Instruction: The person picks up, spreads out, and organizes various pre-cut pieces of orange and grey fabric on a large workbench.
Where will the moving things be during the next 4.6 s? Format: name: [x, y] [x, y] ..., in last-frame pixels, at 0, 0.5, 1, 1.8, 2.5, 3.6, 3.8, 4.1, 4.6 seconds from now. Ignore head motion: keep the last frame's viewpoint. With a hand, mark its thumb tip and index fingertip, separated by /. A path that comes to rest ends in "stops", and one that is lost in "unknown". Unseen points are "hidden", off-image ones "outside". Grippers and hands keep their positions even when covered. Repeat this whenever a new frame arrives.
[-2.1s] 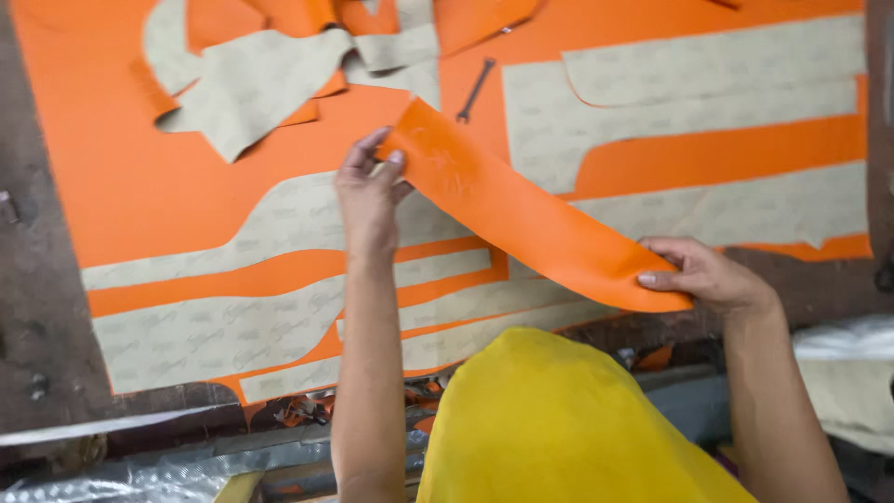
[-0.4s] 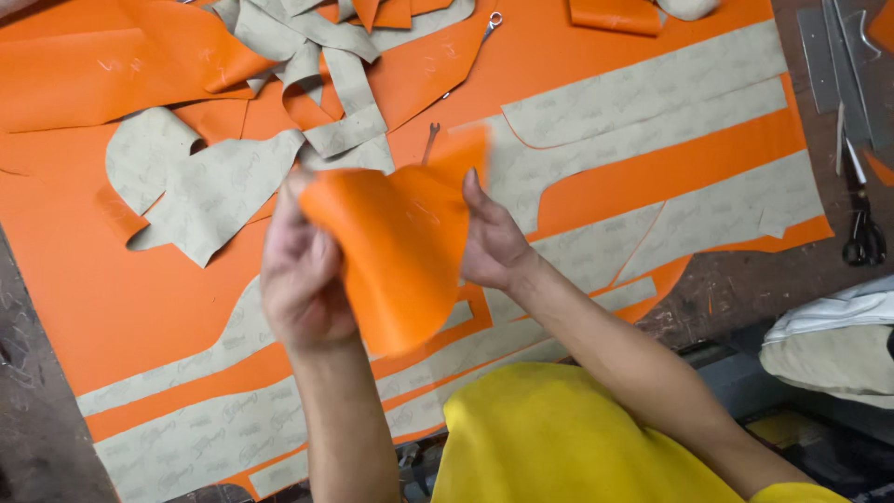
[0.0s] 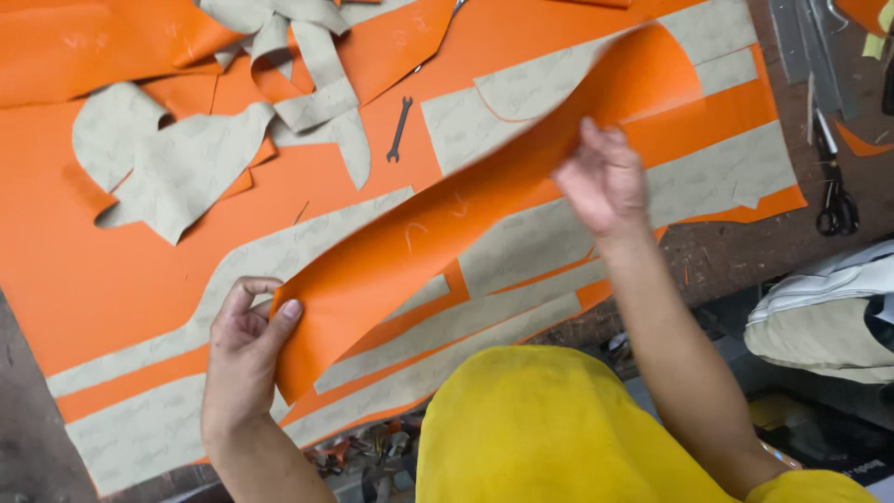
long wide orange-grey panel with rounded corner: [468, 203] [522, 234] [808, 282] [656, 255] [625, 197] [646, 181] [646, 180] [648, 181] [652, 167]
left hand: [297, 301]/[288, 285] [355, 295]/[349, 261] [597, 306]/[590, 259] [807, 237]/[781, 214] [563, 223]/[536, 205] [640, 156]/[610, 132] [642, 155]/[612, 129] [655, 186]/[633, 157] [656, 179]/[633, 151]
right hand: [591, 127]/[588, 88] [721, 162]/[681, 140] outside [806, 327]/[750, 288] [732, 145]/[727, 132] [703, 126]/[705, 97] [710, 126]/[716, 93] [740, 143]/[757, 107] [774, 128]/[792, 103]

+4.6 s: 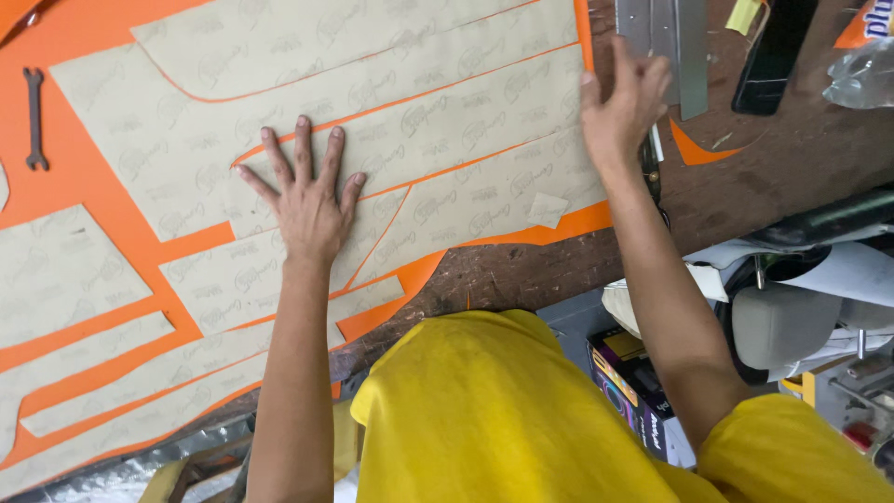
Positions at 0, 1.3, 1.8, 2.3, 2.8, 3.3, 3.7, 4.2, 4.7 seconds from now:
wide grey panel with curved end: [342, 31] [342, 31] [342, 31] [342, 31] [342, 31] [342, 31] [342, 31] [364, 33] [362, 35]
L-shaped grey panel: [217, 129] [217, 129] [217, 129] [214, 137] [213, 136] [210, 152] [207, 153] [157, 142] [157, 142]
left hand: [362, 175]/[338, 132] [346, 185]/[313, 147] [325, 193]/[295, 157] [253, 231]/[232, 202] [221, 228]/[199, 198] [200, 231]/[179, 204] [194, 229]/[169, 203] [263, 134]/[235, 94] [241, 120]/[216, 84]
right hand: [582, 82]/[608, 46] [580, 93]/[597, 64] [579, 98]/[591, 78] [578, 119]/[576, 82] [585, 111]/[588, 73] [550, 94]/[552, 52] [550, 92]/[557, 52] [551, 25]/outside [573, 1]/outside

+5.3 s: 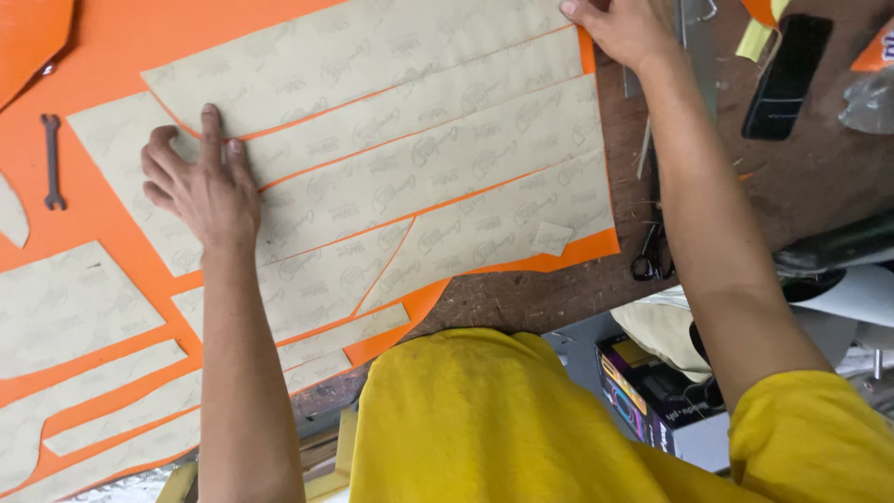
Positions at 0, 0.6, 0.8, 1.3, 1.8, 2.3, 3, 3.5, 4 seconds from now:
wide grey panel with curved end: [363, 56] [358, 58] [359, 58] [278, 16] stops
left hand: [235, 148]/[216, 116] [227, 152]/[212, 120] [224, 156]/[210, 120] [186, 215]/[154, 185] [203, 238]/[163, 218] [247, 295]/[226, 280] [301, 437]/[305, 423] [3, 470]/outside outside

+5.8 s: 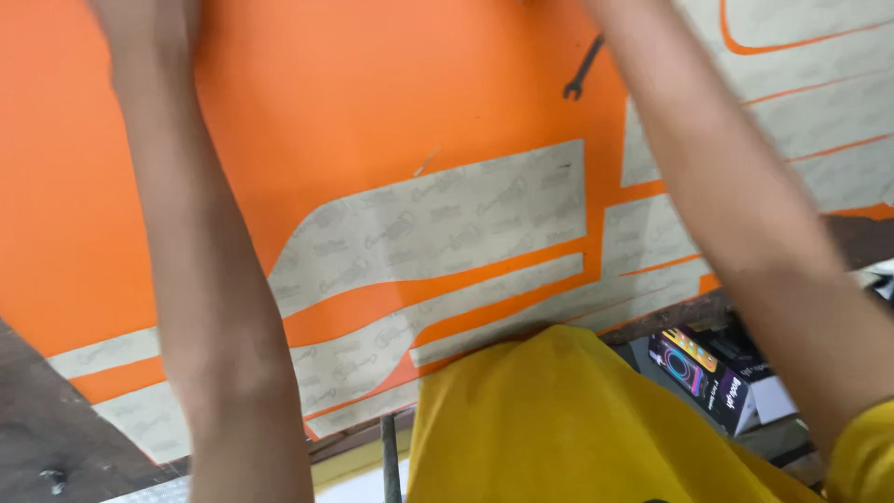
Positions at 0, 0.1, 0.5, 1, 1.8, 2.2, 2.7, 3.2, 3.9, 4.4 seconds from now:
grey panel with long narrow tail: [384, 238] [384, 238] [371, 201] [369, 178] [379, 202] [338, 237] [368, 194] [334, 264] stops
small dark wrench: [585, 67] [585, 67] [585, 67] [585, 67] [585, 67] [585, 67] [585, 67] [624, 10] [663, 8] [663, 8]
right hand: [520, 9]/outside [531, 44]/outside [568, 160]/[593, 126] [585, 111]/[611, 82] [601, 116]/[616, 85] [583, 122]/[594, 100] [643, 96]/[652, 76] [604, 22]/outside outside [398, 342]/[394, 321]

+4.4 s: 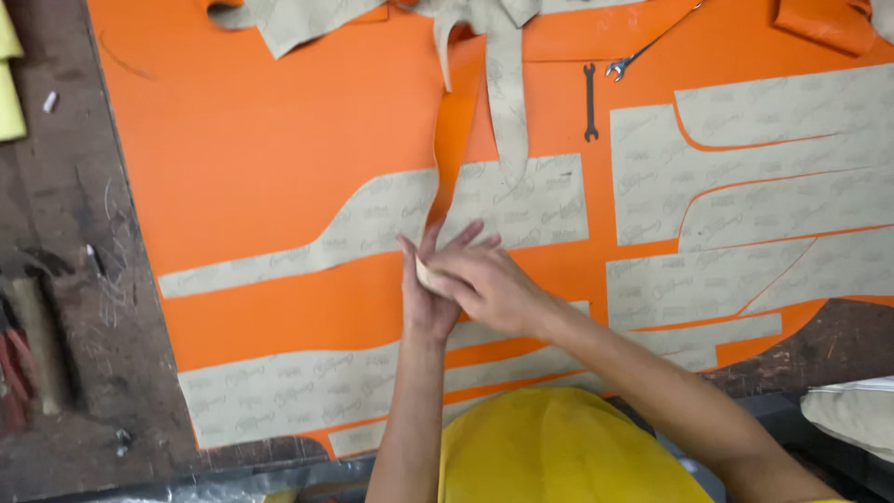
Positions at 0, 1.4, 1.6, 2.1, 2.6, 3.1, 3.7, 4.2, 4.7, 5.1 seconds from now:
orange-grey strip with rounded tip: [450, 154] [369, 137] [374, 78] [374, 78] [374, 78] [374, 78] [374, 78] [374, 78] [374, 78] hidden
grey-orange strip with pointed tip: [506, 91] [506, 91] [506, 91] [521, 115] [581, 309] [482, 283] [485, 296] [441, 124] [396, 85] outside
left hand: [402, 245]/[436, 218] [182, 151]/[162, 125] [219, 91]/[191, 59] [489, 222]/[465, 167] [495, 203]/[529, 166] [365, 281]/[367, 267] [268, 312]/[241, 283] [285, 124]/[259, 98] [285, 57]/[262, 33] [352, 9]/outside
right hand: [444, 279]/[442, 270] [607, 78]/[612, 83] [550, 80]/[569, 60] [529, 184]/[530, 174] [630, 286]/[573, 235] [666, 263]/[656, 249] [708, 262]/[704, 245] [625, 132]/[619, 136] [581, 163]/[581, 149] [514, 122]/outside

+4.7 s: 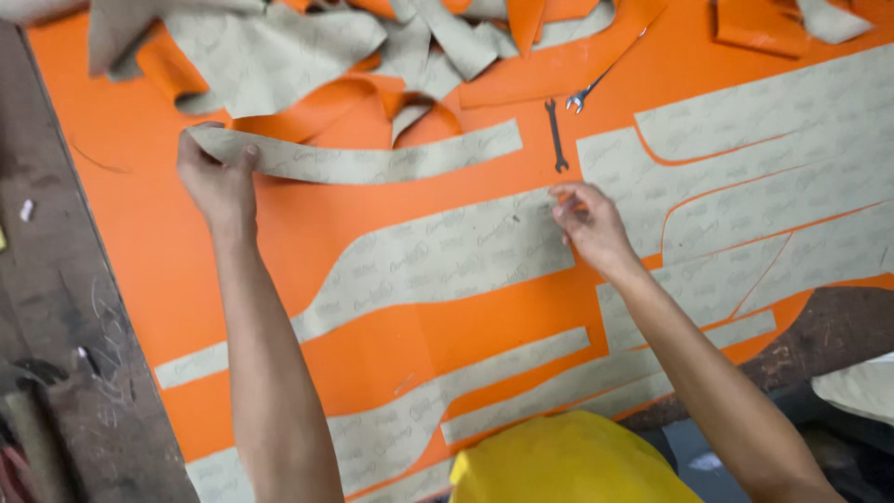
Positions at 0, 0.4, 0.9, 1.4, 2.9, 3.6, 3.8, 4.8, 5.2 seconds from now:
grey-orange strip with pointed tip: [363, 165] [310, 201] hidden outside [293, 316] [330, 198] [231, 82] [250, 127] hidden
narrow grey-orange strip with square end: [407, 119] [407, 119] [407, 119] [407, 119] [407, 119] [407, 119] [407, 119] [476, 307] [453, 393]
left hand: [253, 155]/[228, 139] [307, 174]/[198, 87] unknown
right hand: [552, 210]/[549, 196] [476, 234]/[483, 131] outside/[383, 405] [491, 456]/[457, 388] [577, 312]/[569, 311] [538, 136]/[536, 145] [488, 19]/[489, 20] [538, 190]/[519, 169] [583, 273]/[567, 248]

